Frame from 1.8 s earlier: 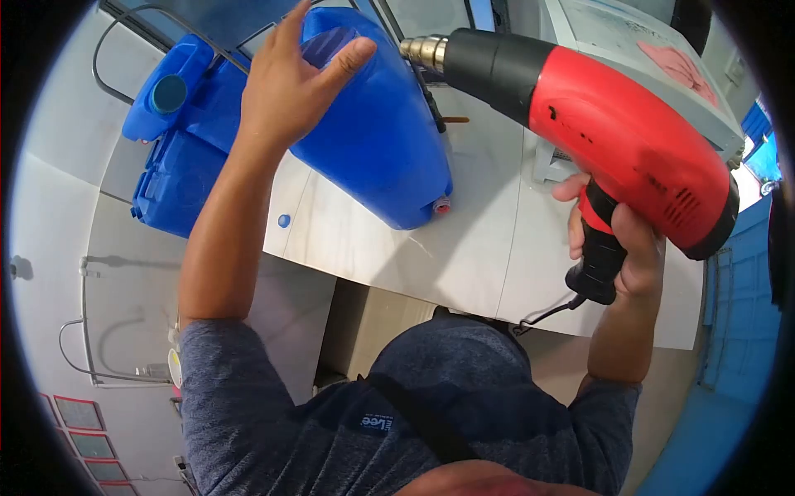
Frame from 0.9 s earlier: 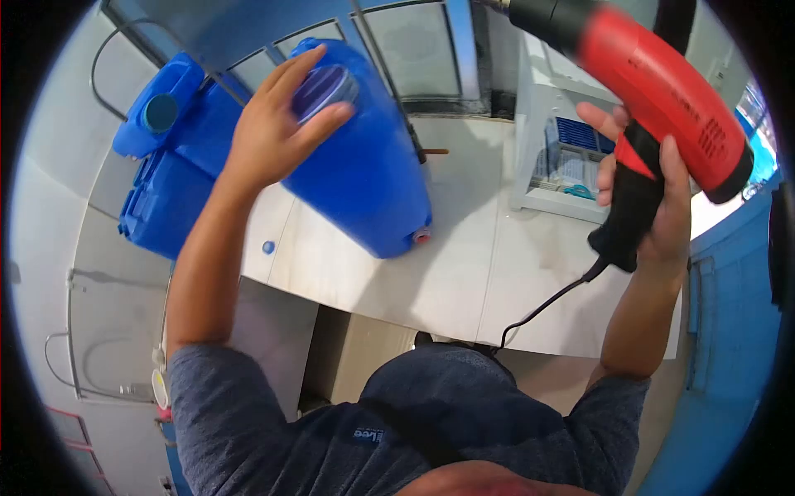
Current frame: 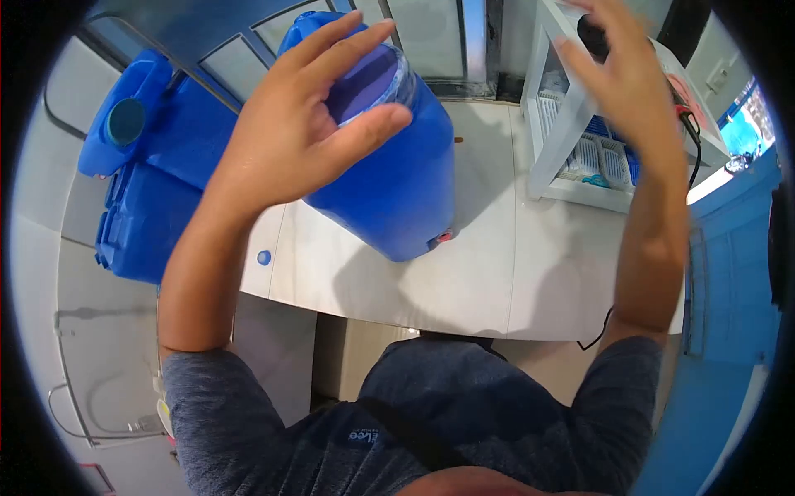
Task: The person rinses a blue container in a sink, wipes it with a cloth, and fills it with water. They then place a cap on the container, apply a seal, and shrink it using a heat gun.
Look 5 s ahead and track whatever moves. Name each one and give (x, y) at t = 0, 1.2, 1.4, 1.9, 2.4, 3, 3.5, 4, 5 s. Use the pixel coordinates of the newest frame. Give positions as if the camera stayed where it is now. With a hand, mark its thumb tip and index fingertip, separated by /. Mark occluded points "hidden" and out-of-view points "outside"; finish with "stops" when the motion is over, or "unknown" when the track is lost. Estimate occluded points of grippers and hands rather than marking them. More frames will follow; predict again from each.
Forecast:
blue water container with purple cap: (379, 155) (394, 281) (428, 359) (461, 461) (496, 412) (619, 357) (681, 339) hidden hidden
left hand: (391, 106)/(361, 21) (289, 145)/(274, 140) (267, 251)/(254, 236) (317, 468)/(313, 459) (452, 421)/(444, 402) (609, 361)/(607, 353) (576, 391)/(562, 393) (317, 424)/(323, 428) (177, 446)/(180, 445)
right hand: (567, 49)/(576, 4) (467, 331)/(452, 308) (493, 355)/(483, 326) (504, 409)/(499, 372) (571, 396)/(574, 386) outside (611, 417)/(612, 413) (418, 376)/(420, 371) (186, 332)/(178, 307)

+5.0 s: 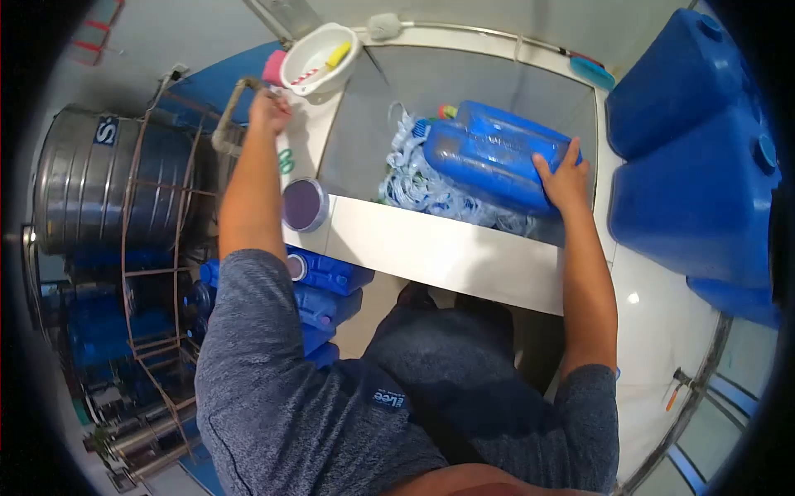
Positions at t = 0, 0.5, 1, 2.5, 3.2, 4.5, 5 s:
blue water container with open mouth: (501, 157) (483, 124) (491, 114) (495, 105) (504, 106) (507, 117) (486, 160)
teal scrub brush: (593, 73) (593, 73) (583, 66) (504, 79) (559, 95) (498, 88) (516, 103)
orange valve lever on plastic pipe: (276, 94) (252, 95) stops
left hand: (269, 87)/(273, 91) (445, 119)/(430, 86) (470, 145)/(451, 94) (491, 140)/(432, 83) (495, 139)/(438, 81) (495, 146)/(456, 90) (465, 203)/(437, 140)
right hand: (537, 159)/(579, 142) (507, 103)/(541, 79) (583, 59)/(587, 57) (498, 85)/(508, 70) (554, 100)/(568, 89) (490, 84)/(502, 75) (508, 90)/(519, 98)

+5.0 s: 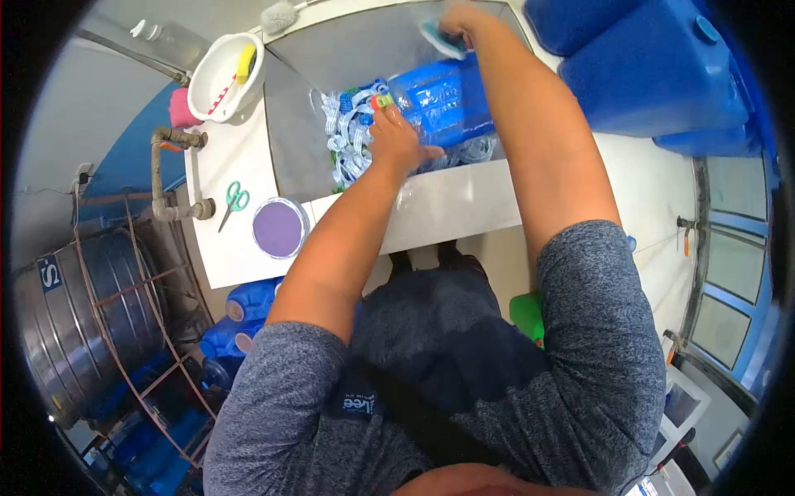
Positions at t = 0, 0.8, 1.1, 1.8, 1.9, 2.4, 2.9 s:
blue water container with open mouth: (441, 102) (452, 123) (452, 123) (453, 122) (452, 121) (450, 120) (443, 122)
teal scrub brush: (442, 40) outside outside stops
left hand: (440, 150)/(385, 102) (415, 174)/(372, 126) (416, 176)/(372, 127) (416, 151)/(373, 125) (415, 151)/(372, 123) (415, 149)/(371, 127) (196, 130)/(163, 144)
right hand: (430, 30)/(442, 34) outside (479, 25)/(500, 10) (488, 104)/(515, 84) (487, 105)/(517, 85) (484, 105)/(513, 92) (485, 101)/(507, 91)

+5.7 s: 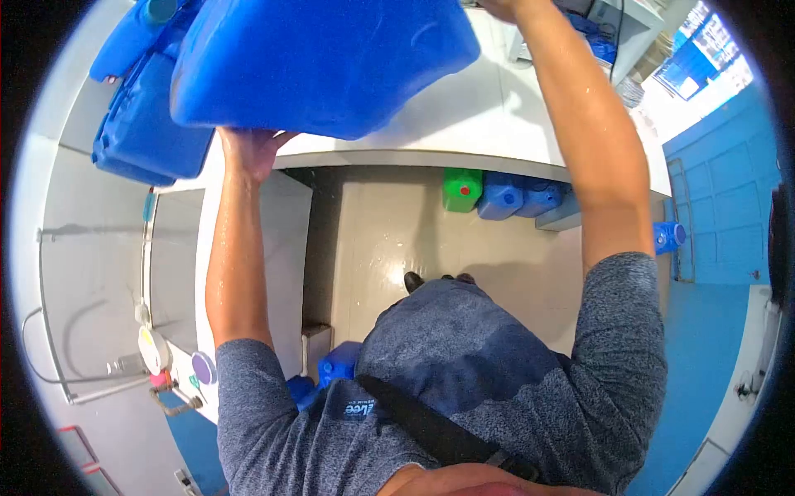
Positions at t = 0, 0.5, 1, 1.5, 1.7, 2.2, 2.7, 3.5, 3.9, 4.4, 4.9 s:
blue water container with open mouth: hidden (362, 70) (392, 63) (385, 62) (365, 30) (296, 14) (326, 5) outside (372, 32) (376, 8) (391, 3)

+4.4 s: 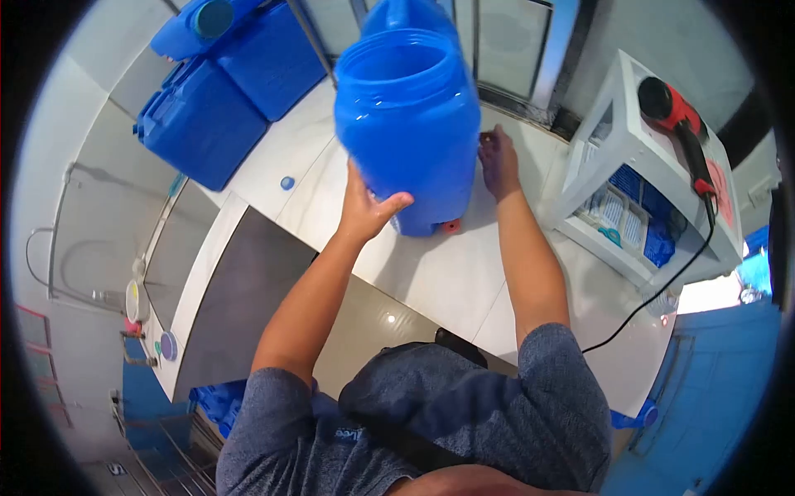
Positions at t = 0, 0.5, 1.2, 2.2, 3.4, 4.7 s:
round purple cap: (168, 346) (168, 346) (161, 314) (187, 236) (141, 266) hidden
white and blue plastic cap seal: hidden hidden (162, 308) (192, 245) (145, 275) hidden
left hand: (415, 200)/(370, 144) (258, 312)/(229, 300) (170, 311)/(151, 317) (173, 235)/(182, 237) (135, 263)/(144, 263) (153, 312)/(156, 302)
right hand: (500, 129)/(490, 130) (444, 277)/(444, 277) (238, 248)/(242, 239) (184, 228)/(180, 221) (145, 269)/(143, 260) (145, 321)/(146, 322)

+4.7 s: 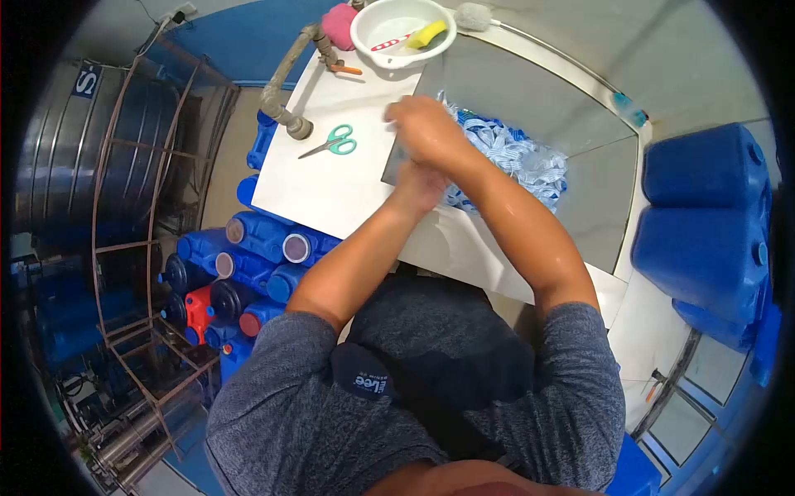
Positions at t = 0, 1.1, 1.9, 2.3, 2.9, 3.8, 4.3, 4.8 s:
round purple cap: hidden (541, 155) (497, 168) (467, 149) (522, 157) (516, 132) (472, 136) (427, 151)
green-handled scissors: (333, 143) (551, 163) (529, 105) (353, 135) (362, 137) stops
white and blue plastic cap seal: hidden (520, 134) (492, 165) (500, 160) (514, 152) (493, 110) hidden hidden
left hand: (426, 137)/(450, 134) (544, 170)/(536, 133) (502, 199)/(492, 154) (462, 171)/(461, 151) (512, 180)/(512, 152) (514, 142)/(496, 92) (476, 146)/(457, 132) (429, 151)/(426, 141)
right hand: (398, 126)/(394, 124) (566, 202)/(578, 164) (522, 124)/(536, 99) (362, 129)/(358, 119) (537, 123)/(536, 119) (552, 103)/(525, 106) (503, 118)/(511, 111) (423, 31)/(421, 22)

